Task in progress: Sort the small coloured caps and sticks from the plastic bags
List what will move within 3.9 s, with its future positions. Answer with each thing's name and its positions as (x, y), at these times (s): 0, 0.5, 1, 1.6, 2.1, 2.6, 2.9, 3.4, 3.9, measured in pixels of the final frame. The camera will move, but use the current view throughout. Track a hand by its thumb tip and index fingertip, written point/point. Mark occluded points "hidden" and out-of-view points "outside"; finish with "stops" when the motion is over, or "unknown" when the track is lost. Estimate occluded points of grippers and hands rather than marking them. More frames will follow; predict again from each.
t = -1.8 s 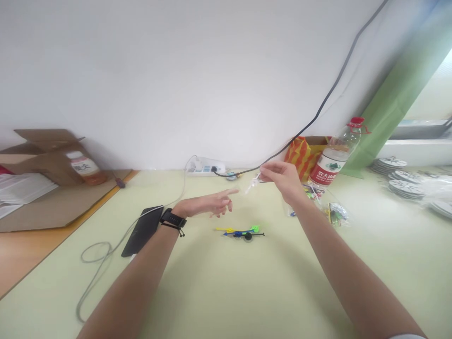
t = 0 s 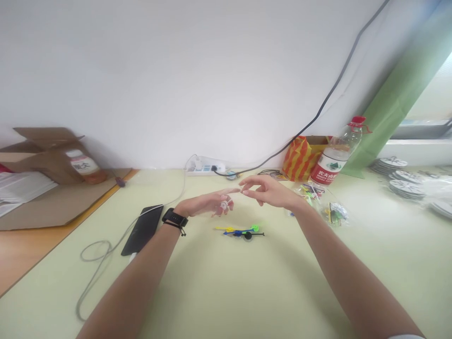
small clear plastic bag: (229, 202) (223, 199) (225, 187) (228, 190) (233, 190) (234, 191) (231, 191) (230, 189) (228, 189)
white plastic pointer stick: (225, 204) (224, 199) (221, 193) (227, 193) (230, 190) (228, 193) (225, 190) (222, 188) (220, 187)
green plastic pointer stick: (256, 228) (256, 228) (256, 228) (263, 195) (260, 168) (259, 182) (236, 200) (235, 198) (232, 200)
blue plastic pointer stick: (238, 233) (238, 233) (238, 233) (238, 233) (238, 233) (238, 233) (238, 233) (239, 232) (255, 184)
left hand: (230, 198)/(241, 191) (226, 186)/(238, 200) (223, 188)/(224, 191) (235, 199)/(234, 192) (238, 199)/(237, 191) (235, 200)/(231, 198) (232, 199)/(230, 195) (229, 196)/(227, 193) (225, 197)/(225, 191)
right hand: (246, 194)/(239, 188) (249, 182)/(246, 184) (267, 221)/(261, 216) (267, 192)/(267, 193) (271, 169)/(269, 169) (266, 176)/(264, 175) (267, 190)/(268, 191) (251, 236)/(253, 235) (268, 183)/(265, 182)

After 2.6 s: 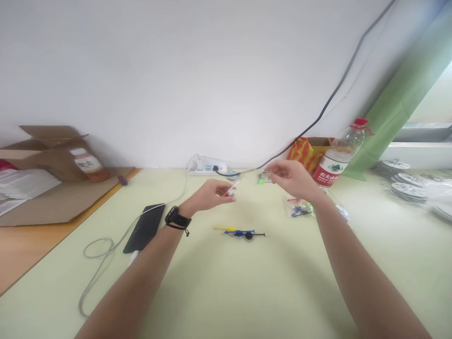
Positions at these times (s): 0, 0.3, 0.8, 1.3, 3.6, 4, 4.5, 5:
small clear plastic bag: (235, 191) (233, 190) (231, 189) (230, 188) (236, 192) (241, 193) stops
white plastic pointer stick: (230, 192) (227, 189) (224, 188) (223, 187) (227, 190) (231, 191) stops
green plastic pointer stick: (261, 182) (238, 200) (237, 198) (234, 200) (238, 202) (243, 206) stops
blue plastic pointer stick: (239, 233) (239, 233) (240, 232) (257, 184) (242, 199) (248, 199) stops
yellow plastic pointer stick: (230, 229) (230, 229) (230, 229) (230, 229) (262, 173) (252, 179) (252, 186) (245, 197)
left hand: (236, 200)/(233, 198) (233, 198)/(231, 195) (231, 196)/(229, 193) (226, 196)/(227, 190) (233, 200)/(233, 195) (238, 201)/(237, 197) (240, 203)/(239, 200) (241, 202)/(240, 199)
right hand: (268, 177)/(266, 175) (269, 190)/(269, 192) (252, 236)/(254, 235) (269, 183)/(267, 182) (264, 170)/(266, 173) (254, 177)/(258, 177) (255, 177)/(260, 182) (251, 180)/(255, 186)

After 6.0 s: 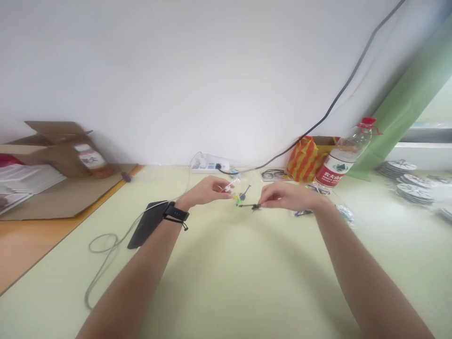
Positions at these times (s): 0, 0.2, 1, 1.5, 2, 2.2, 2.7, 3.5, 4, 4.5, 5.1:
small clear plastic bag: (237, 190) (237, 191) (249, 195) (250, 196) (249, 196) (249, 194) (244, 190) (244, 225) (242, 221) (243, 225) (243, 231)
white plastic pointer stick: (228, 187) (230, 189) (240, 192) (241, 192) (241, 193) (241, 191) (237, 186) hidden hidden hidden (240, 232)
green plastic pointer stick: (239, 202) (238, 202) (251, 209) (252, 208) (252, 207) (252, 206) (249, 201) (251, 236) (248, 235) (246, 234) (250, 241)
blue plastic pointer stick: (242, 197) (244, 198) (256, 204) (258, 203) (258, 202) (258, 201) (255, 194) (248, 222) (242, 224) (248, 226) (252, 234)
yellow plastic pointer stick: (235, 197) (236, 198) (247, 205) (249, 203) (249, 203) (249, 202) (247, 197) (236, 223) hidden hidden (240, 242)
black plastic pointer stick: (256, 206) (270, 176) (261, 185) (257, 191) (250, 194) (254, 191) (244, 191) (242, 220) hidden hidden hidden
left hand: (234, 197)/(234, 192) (235, 199)/(236, 194) (247, 204)/(245, 201) (248, 204)/(247, 201) (248, 203)/(248, 198) (248, 203)/(247, 198) (245, 198)/(246, 189) (249, 230)/(250, 219) (249, 236)/(250, 220) (246, 232)/(247, 226) (243, 224)/(244, 226)
right hand: (263, 207)/(262, 210) (277, 183)/(275, 187) (267, 181)/(261, 182) (264, 183)/(263, 184) (261, 186)/(263, 189) (265, 187)/(266, 189) (261, 183)/(260, 186) (252, 214)/(248, 212) (250, 231)/(252, 204) (252, 223)/(251, 221) (255, 218)/(252, 219)

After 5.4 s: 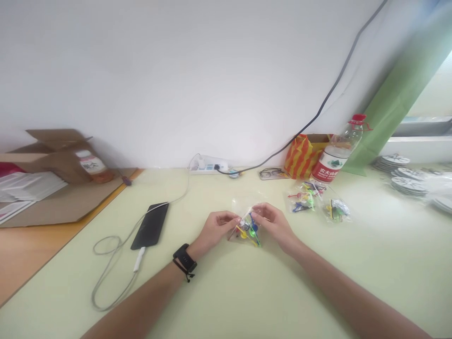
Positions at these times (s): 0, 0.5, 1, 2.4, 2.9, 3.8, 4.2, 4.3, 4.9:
small clear plastic bag: (244, 226) (247, 231) (251, 240) (244, 237) (249, 219) (240, 220) stops
red plastic pointer stick: (234, 234) (237, 239) (240, 247) hidden hidden hidden hidden hidden hidden
white plastic pointer stick: (242, 223) (246, 227) (247, 236) (239, 235) (243, 221) (234, 224) stops
green plastic pointer stick: (252, 233) (257, 242) (260, 249) (253, 242) (256, 224) (246, 224) stops
blue plastic pointer stick: (254, 227) (259, 235) (262, 242) (255, 234) (258, 220) (248, 219) (247, 212) (247, 210) (247, 196)
yellow plastic pointer stick: (244, 235) (247, 242) (250, 250) (244, 248) (248, 227) hidden hidden hidden hidden
black plastic pointer stick: hidden (256, 233) (259, 241) hidden (253, 215) hidden hidden hidden (244, 220)
left hand: (241, 220)/(241, 221) (244, 227)/(242, 220) (248, 228)/(247, 230) (239, 214)/(242, 211) (250, 234)/(251, 219) (248, 232)/(248, 217) (248, 231)/(247, 228) (249, 229)/(247, 230) (248, 230)/(245, 221)
right hand: (255, 212)/(254, 212) (254, 216)/(253, 211) (254, 220)/(256, 218) (249, 225)/(251, 225) (261, 210)/(257, 210) (254, 210)/(248, 211) (247, 226)/(248, 227) (248, 230)/(249, 234) (252, 188)/(258, 198)

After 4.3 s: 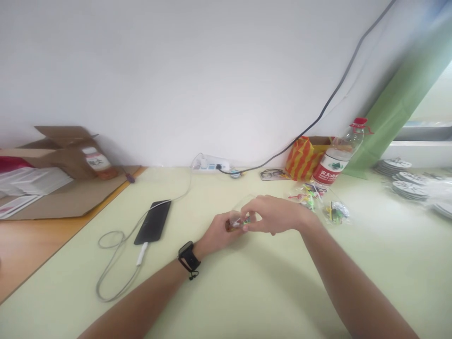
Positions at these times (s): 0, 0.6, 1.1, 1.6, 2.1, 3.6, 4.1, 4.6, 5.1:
small clear plastic bag: (239, 219) (238, 219) (238, 219) (239, 218) (240, 218) (244, 223) (242, 211) (239, 207) (242, 204)
red plastic pointer stick: hidden hidden hidden hidden hidden (237, 237) (238, 222) (234, 217) (237, 213)
white plastic pointer stick: (234, 222) (233, 222) (234, 224) (234, 224) (235, 225) (240, 228) (241, 216) hidden hidden
green plastic pointer stick: (247, 222) (247, 222) (247, 224) (248, 225) (250, 225) (253, 227) (246, 213) (247, 208) (249, 208)
blue plastic pointer stick: (248, 208) (248, 195) (245, 205) (242, 203) (248, 197) (249, 196) (254, 190) (241, 203) (246, 197)
black plastic pointer stick: hidden (244, 219) (244, 220) (245, 220) (245, 221) (246, 222) (244, 210) (245, 208) (246, 207)
left hand: (249, 228)/(247, 228) (248, 229)/(245, 220) (248, 230)/(243, 227) (249, 230)/(247, 222) (248, 230)/(247, 220) (238, 203)/(239, 207) (241, 199)/(243, 203) (238, 198)/(241, 203) (237, 198)/(236, 200)
right hand: (249, 228)/(249, 232) (253, 187)/(259, 197) (254, 196)/(263, 206) (252, 191)/(259, 200) (256, 188)/(262, 195) (262, 183)/(265, 191) (264, 179)/(270, 189) (248, 192)/(254, 200) (253, 188)/(256, 197)

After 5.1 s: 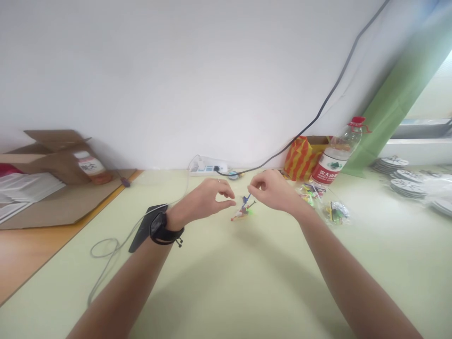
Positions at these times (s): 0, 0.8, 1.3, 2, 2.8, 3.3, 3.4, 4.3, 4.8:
small clear plastic bag: (241, 207) (238, 211) (239, 212) (237, 215) (236, 216) (240, 215) (241, 219) (247, 243) (246, 242)
red plastic pointer stick: (236, 217) (233, 221) (233, 222) (229, 224) (231, 225) (232, 235) (232, 237) (234, 256) (234, 255)
green plastic pointer stick: (249, 211) (246, 212) (248, 219) (246, 226) (245, 222) (246, 222) (248, 228) (256, 251) (256, 253)
blue plastic pointer stick: (245, 200) (238, 211) (235, 214) (233, 215) (237, 217) (236, 212) (234, 213) (242, 247) (242, 238)
yellow plastic pointer stick: hidden (240, 217) hidden hidden hidden hidden (241, 230) (248, 258) (247, 260)
black plastic pointer stick: (245, 210) (242, 212) (242, 212) (241, 215) (243, 216) (244, 218) (244, 218) (250, 242) (251, 242)
left hand: (236, 201)/(235, 203) (233, 197)/(233, 200) (233, 199)/(232, 201) (230, 200)/(230, 202) (230, 202)/(228, 204) (243, 222)/(245, 204) (248, 223)/(247, 216) (245, 223)/(247, 229) (245, 223)/(244, 227)
right hand: (252, 190)/(255, 199) (248, 198)/(243, 200) (245, 210)/(240, 205) (239, 223)/(239, 213) (242, 222)/(244, 217) (245, 206)/(243, 208) (246, 201)/(243, 196) (247, 224)/(250, 225) (256, 229)/(254, 223)

